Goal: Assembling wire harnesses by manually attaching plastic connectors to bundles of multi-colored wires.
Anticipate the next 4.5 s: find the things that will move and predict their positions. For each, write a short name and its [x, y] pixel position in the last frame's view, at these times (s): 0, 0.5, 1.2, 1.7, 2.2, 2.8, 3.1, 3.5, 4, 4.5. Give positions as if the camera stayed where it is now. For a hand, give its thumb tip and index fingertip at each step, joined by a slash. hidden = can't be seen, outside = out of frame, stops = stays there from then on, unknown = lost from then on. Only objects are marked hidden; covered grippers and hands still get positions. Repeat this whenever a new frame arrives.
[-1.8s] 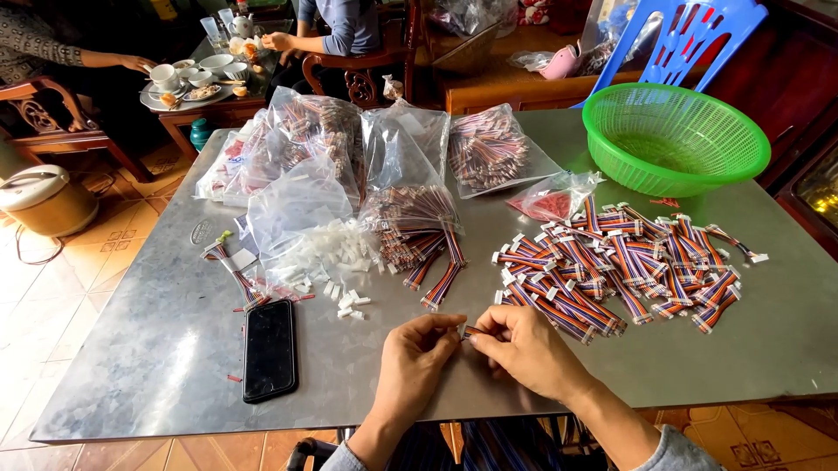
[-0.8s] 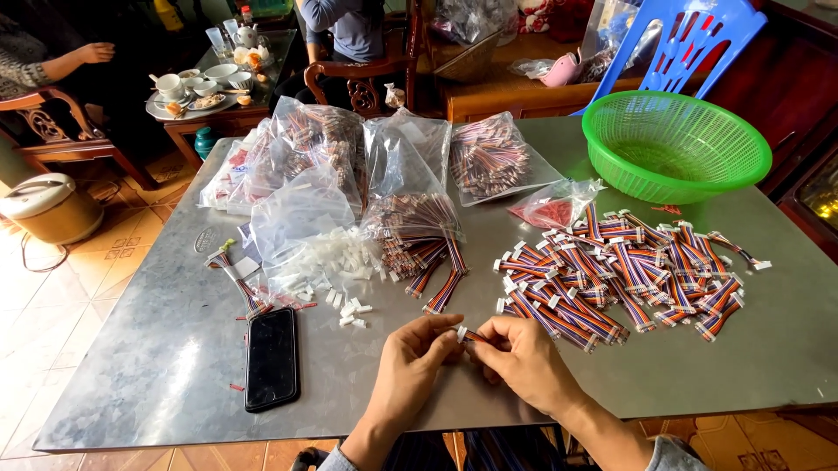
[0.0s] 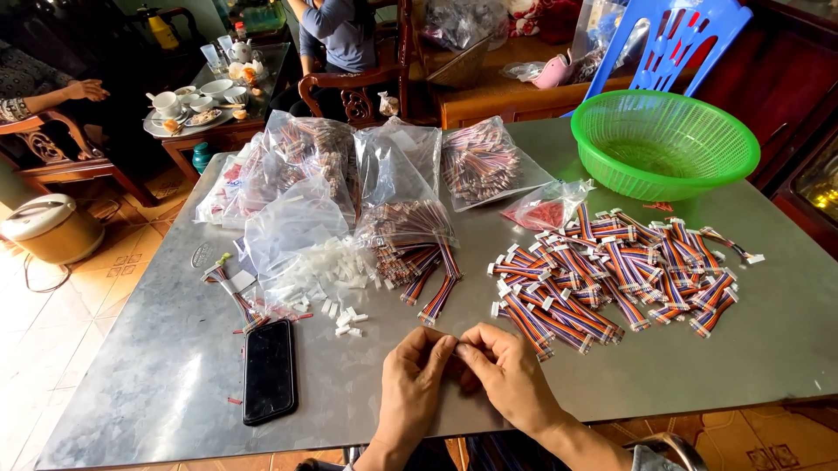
multi-colored wire bundle: [465, 360] [465, 361] [515, 318] hidden hidden hidden hidden hidden hidden hidden
multi-colored wire bundle: hidden hidden hidden [439, 306] [469, 339] [470, 381] [473, 386] [478, 385] [469, 342] [466, 340]
left hand: [451, 338]/[451, 359] [445, 334]/[448, 355] [438, 316]/[433, 307] [434, 335]/[423, 302] [462, 363]/[441, 310] [458, 343]/[457, 343] [463, 346]/[460, 355] [462, 344]/[456, 351] [430, 343]/[421, 321] [382, 327]/[377, 323]
right hand: [456, 345]/[458, 361] [449, 347]/[454, 366] [498, 335]/[504, 310] [484, 334]/[493, 306] [458, 345]/[460, 354] [450, 354]/[454, 369] [459, 360]/[468, 375] [458, 356]/[481, 375] [463, 341]/[461, 350] [461, 341]/[461, 354]

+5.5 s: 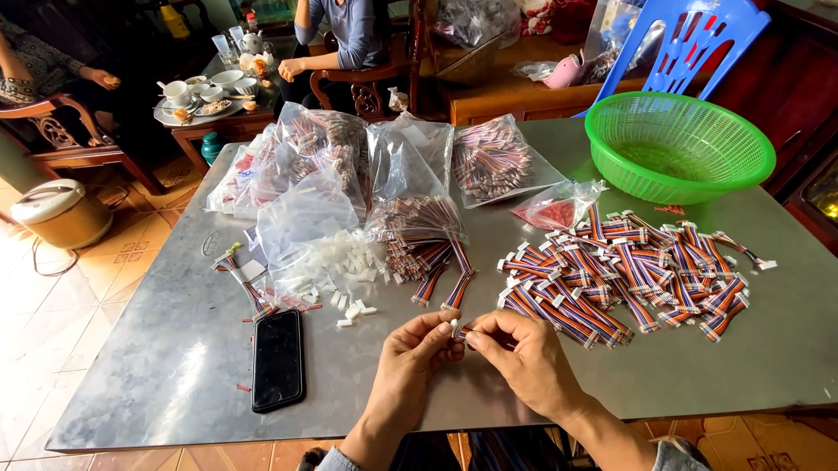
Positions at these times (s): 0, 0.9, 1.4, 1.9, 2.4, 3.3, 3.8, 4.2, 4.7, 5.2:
white plastic connector: [454, 327] [458, 335] [470, 341] [463, 340] [465, 340] [465, 339] [467, 342] [465, 340] stops
left hand: [448, 327]/[458, 316] [452, 331]/[463, 324] [458, 346]/[469, 326] stops
right hand: [469, 335]/[466, 345] [472, 340]/[482, 356] [480, 342]/[486, 361] [476, 339]/[483, 350] [474, 341]/[481, 356] [475, 337]/[483, 349] [475, 339]/[482, 353] [477, 350]/[487, 360] [473, 347]/[484, 358] [470, 345]/[477, 362]

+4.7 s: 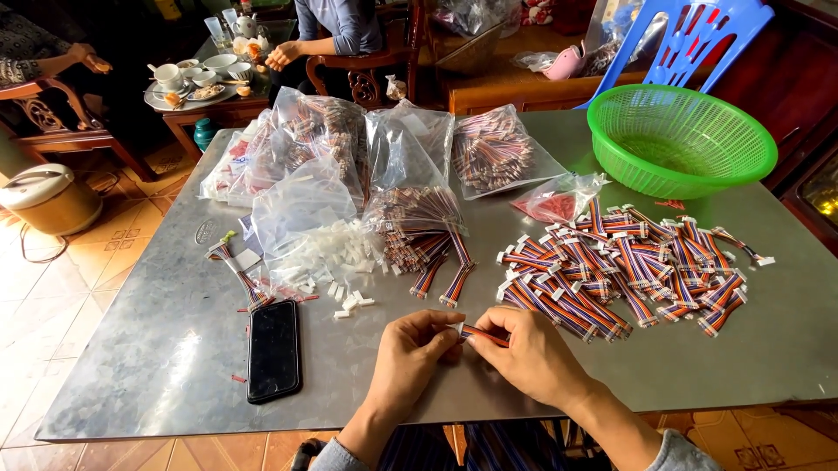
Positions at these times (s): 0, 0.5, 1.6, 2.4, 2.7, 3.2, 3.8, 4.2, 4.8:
multi-colored wire bundle: [487, 336] [481, 333] [477, 337] [470, 337] [468, 336] [466, 346] [532, 299] stops
multi-colored wire bundle: [454, 285] [454, 285] [454, 285] [454, 285] [454, 285] [454, 285] [454, 285] [462, 284] [457, 313]
white plastic connector: [460, 328] [460, 328] hidden hidden hidden hidden [508, 295] stops
left hand: [455, 333]/[465, 321] [455, 332]/[465, 320] [453, 320]/[451, 343] [452, 316]/[451, 340] [454, 318]/[448, 343] [452, 319]/[447, 342] [457, 303]/[463, 303] [456, 300]/[446, 291] [460, 341]/[449, 324]
right hand: [471, 339]/[483, 350] [469, 336]/[475, 354] [461, 333]/[467, 349] [456, 335]/[465, 354] [459, 332]/[465, 353] [457, 334]/[467, 358] [520, 312]/[527, 289] [525, 311]/[532, 293] [485, 324]/[481, 321]

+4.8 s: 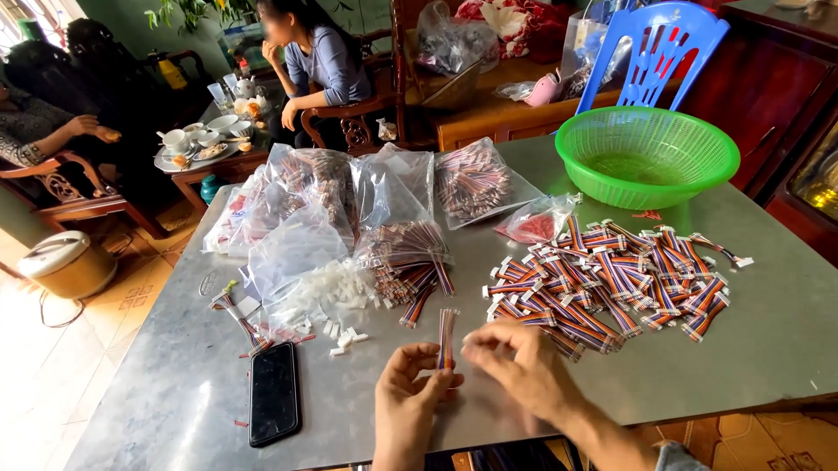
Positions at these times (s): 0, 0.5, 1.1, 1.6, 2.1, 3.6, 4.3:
multi-colored wire bundle: [446, 343] [454, 346] [460, 355] [461, 397] [462, 403] [465, 356] [455, 359]
white plastic connector: hidden hidden hidden hidden hidden [416, 349] [439, 351]
left hand: [448, 370]/[437, 354] [456, 369]/[436, 345] [461, 380]/[443, 341] [454, 365]/[452, 367] [455, 370]/[452, 375] [420, 352]/[417, 348] [432, 351]/[437, 342]
right hand: [466, 351]/[465, 349] [449, 368]/[451, 367] [450, 365]/[455, 373] [448, 372]/[454, 384] [445, 377]/[459, 394] [459, 354]/[463, 369] [451, 358]/[454, 372]

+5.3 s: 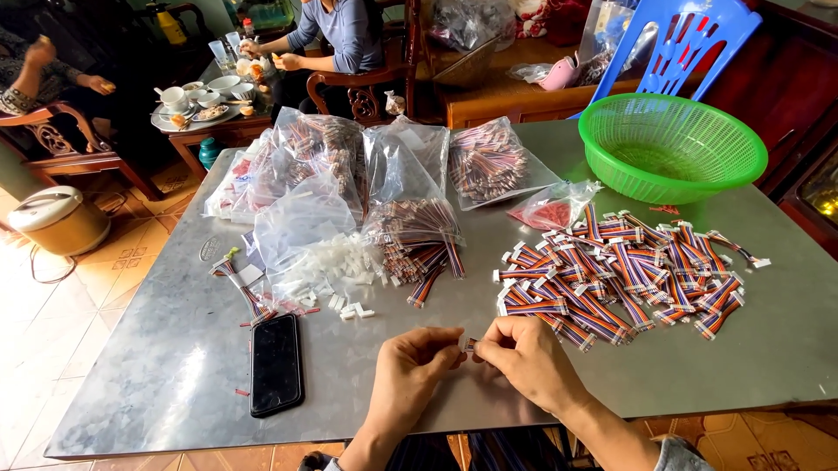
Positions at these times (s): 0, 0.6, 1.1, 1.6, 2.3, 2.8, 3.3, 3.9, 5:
multi-colored wire bundle: [484, 347] [479, 347] [478, 347] [477, 345] [475, 349] [473, 355] [473, 352] [523, 310] [539, 306]
multi-colored wire bundle: [424, 287] [424, 287] [424, 287] [424, 287] [424, 287] [424, 287] [424, 287] [434, 283] [469, 314]
white plastic connector: [466, 344] [463, 346] [461, 345] [458, 344] hidden hidden hidden [505, 307] [502, 304]
left hand: [457, 350]/[463, 334] [453, 348]/[463, 338] [452, 346]/[461, 336] [451, 345]/[459, 334] [455, 333]/[461, 348] [456, 335]/[459, 354] [451, 331]/[452, 355] [434, 313]/[434, 305] [458, 342]/[449, 314]
right hand: [476, 348]/[481, 363] [473, 347]/[473, 354] [472, 350]/[476, 363] [466, 348]/[468, 356] [464, 344]/[466, 354] [462, 345]/[468, 362] [458, 349]/[468, 367] [506, 321]/[507, 296] [463, 339]/[461, 346]

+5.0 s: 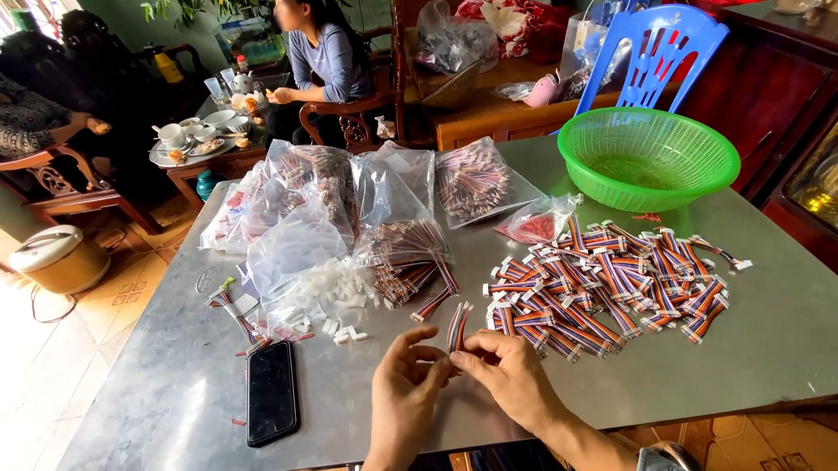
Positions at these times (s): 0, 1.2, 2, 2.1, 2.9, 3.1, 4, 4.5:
multi-colored wire bundle: [457, 332] [468, 358] [468, 358] [467, 358] [459, 392] [461, 396] [466, 397] [470, 399]
left hand: [448, 360]/[438, 333] [467, 381]/[460, 333] [469, 370]/[464, 374] [465, 368]/[470, 370] [450, 359]/[450, 366] stops
right hand: [452, 357]/[451, 365] [460, 348]/[464, 354] [460, 349]/[462, 354] [460, 349]/[460, 353] [441, 368]/[450, 390] [442, 372]/[451, 390] [446, 371]/[453, 389] [448, 375]/[463, 392]

